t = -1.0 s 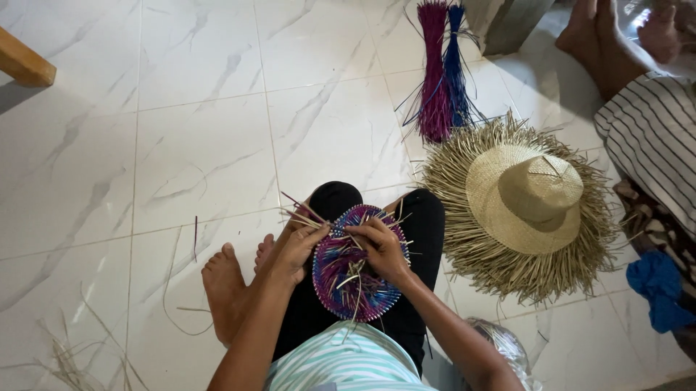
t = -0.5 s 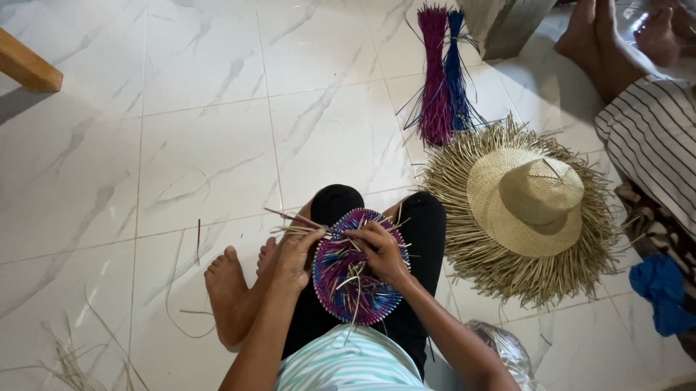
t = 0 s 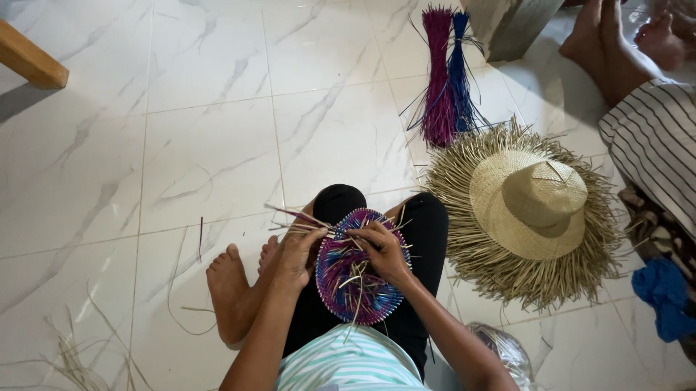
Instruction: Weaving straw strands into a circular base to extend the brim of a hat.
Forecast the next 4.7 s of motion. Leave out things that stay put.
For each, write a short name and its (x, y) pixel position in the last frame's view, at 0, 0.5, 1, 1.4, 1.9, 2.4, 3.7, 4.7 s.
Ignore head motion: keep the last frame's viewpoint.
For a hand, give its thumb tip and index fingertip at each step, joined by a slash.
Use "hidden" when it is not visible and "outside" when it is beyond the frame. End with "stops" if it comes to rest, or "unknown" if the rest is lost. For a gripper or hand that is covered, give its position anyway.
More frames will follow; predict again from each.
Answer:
left hand: (326, 230)/(323, 230) (326, 236)/(319, 223) (330, 229)/(324, 227) (328, 231)/(320, 227) (323, 220)/(261, 205) (327, 228)/(323, 219) (323, 235)/(319, 239) (319, 236)/(324, 232)

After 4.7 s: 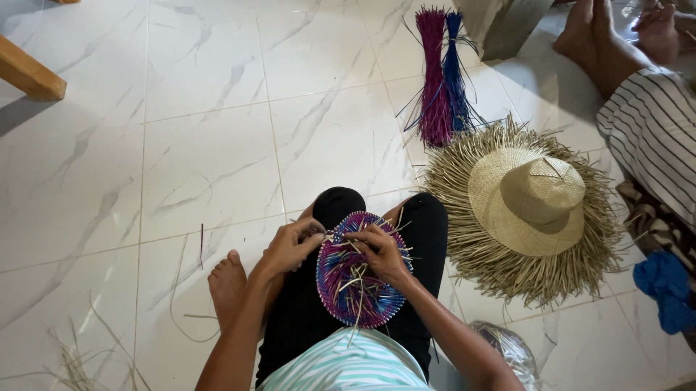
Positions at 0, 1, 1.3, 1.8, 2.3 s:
left hand: (318, 238)/(323, 234) (329, 236)/(333, 223) (305, 214)/(276, 213) (342, 241)/(328, 238) (344, 237)/(336, 240)

